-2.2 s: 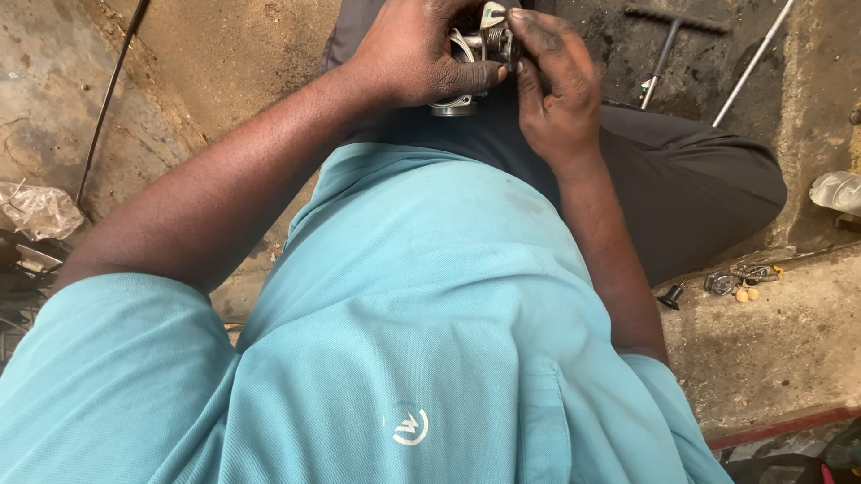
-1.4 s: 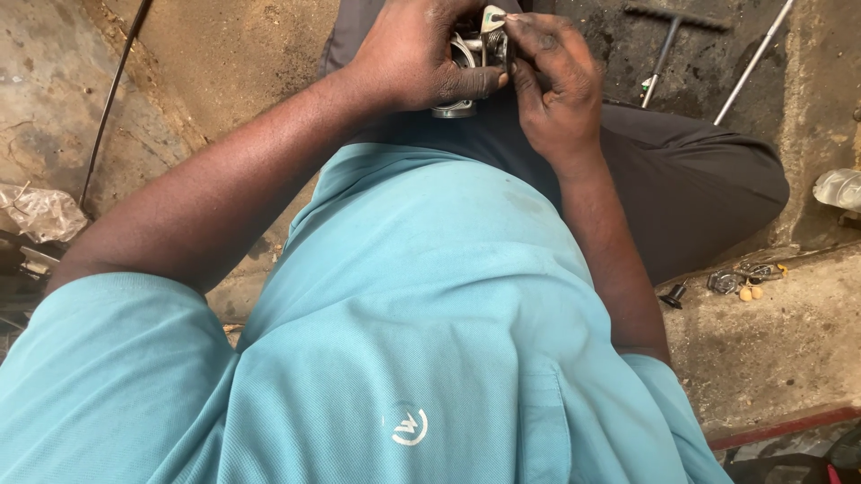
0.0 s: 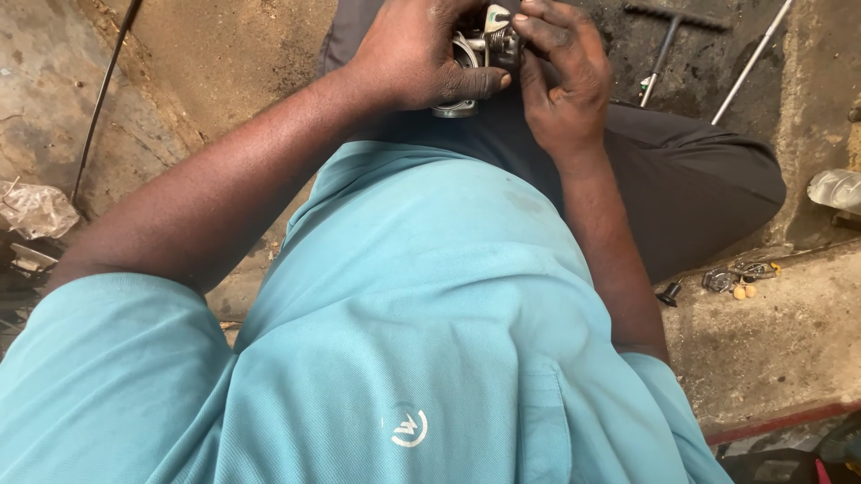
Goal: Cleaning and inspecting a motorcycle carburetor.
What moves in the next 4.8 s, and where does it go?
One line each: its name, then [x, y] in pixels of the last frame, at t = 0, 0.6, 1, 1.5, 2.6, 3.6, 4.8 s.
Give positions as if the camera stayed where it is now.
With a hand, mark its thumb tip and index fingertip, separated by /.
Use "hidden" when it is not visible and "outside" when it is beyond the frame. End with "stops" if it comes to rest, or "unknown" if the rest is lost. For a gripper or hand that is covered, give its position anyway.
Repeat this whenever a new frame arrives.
silver metal carburetor body: [467, 59] [468, 63] [474, 67] [472, 64] [470, 69] [473, 73] [480, 76]
small metal throttle lever with shaft: [513, 47] [511, 51] [521, 51] [525, 50] [513, 59] [508, 61] [513, 69]
left hand: [502, 85]/[501, 12] [500, 88]/[502, 20] [498, 94]/[495, 33] [504, 96]/[503, 20] [505, 96]/[503, 32] [506, 107]/[500, 35] [511, 111]/[510, 37]
right hand: [519, 47]/[517, 23] [524, 46]/[514, 20] [528, 54]/[520, 21] [522, 66]/[545, 20] [508, 67]/[518, 40] [500, 77]/[515, 37] [509, 74]/[527, 39]

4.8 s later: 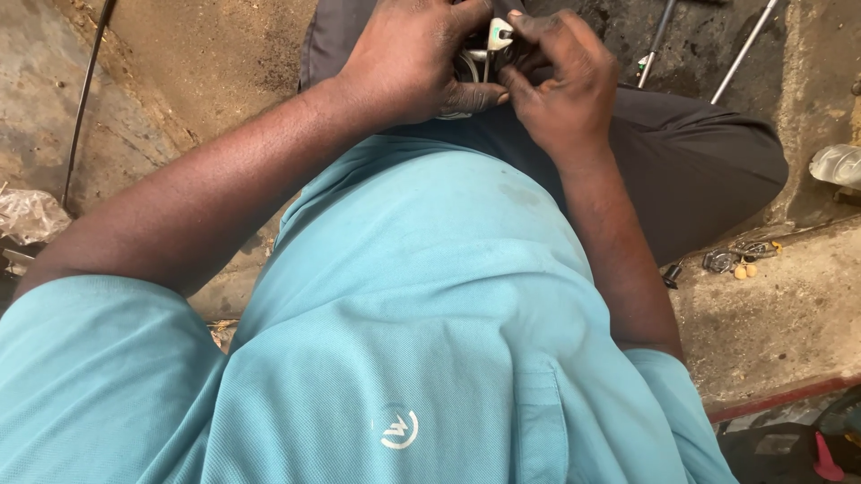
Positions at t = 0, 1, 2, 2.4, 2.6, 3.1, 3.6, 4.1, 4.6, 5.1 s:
silver metal carburetor body: [470, 66] [473, 61] [463, 71] [458, 72] [457, 72] [451, 66] stops
left hand: [503, 101]/[499, 23] [495, 80]/[498, 28] [488, 67]/[470, 40] [481, 69]/[469, 46] [479, 68]/[468, 46] [479, 63]/[481, 27] [478, 57]/[474, 29] [484, 61]/[475, 30] [481, 61]/[468, 35] [482, 59]/[474, 28]
right hand: [500, 62]/[516, 26] [502, 57]/[517, 20] [492, 75]/[508, 34] [494, 66]/[508, 31] [501, 56]/[504, 30] [496, 72]/[500, 16] [487, 77]/[505, 25] stops

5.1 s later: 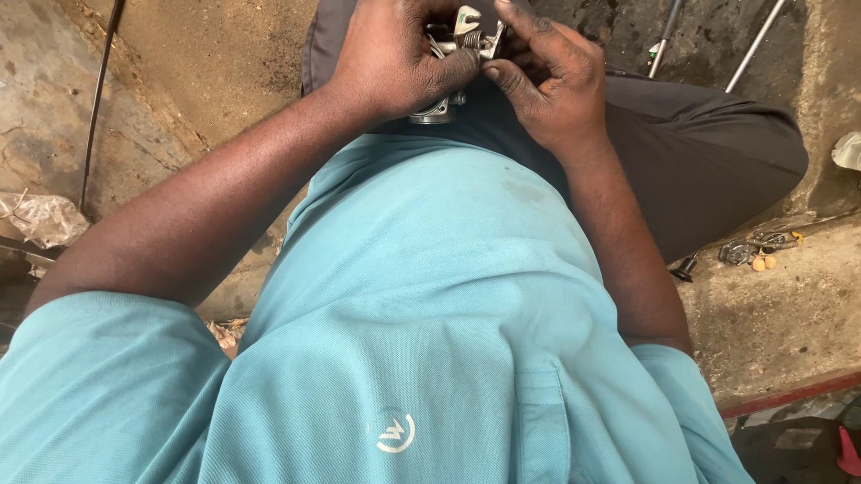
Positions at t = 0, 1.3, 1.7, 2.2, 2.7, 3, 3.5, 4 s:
silver metal carburetor body: [444, 65] [443, 66] [443, 79] [446, 105] outside outside outside outside
small metal throttle lever with shaft: [495, 42] [504, 41] [488, 60] [480, 99] outside outside outside outside
left hand: [477, 55]/[469, 24] [475, 54]/[467, 30] [468, 89]/[454, 50] [463, 95]/[455, 69] outside outside outside outside
right hand: [484, 73]/[501, 13] [504, 62]/[503, 16] [497, 87]/[493, 40] [485, 108]/[476, 88] outside outside outside outside

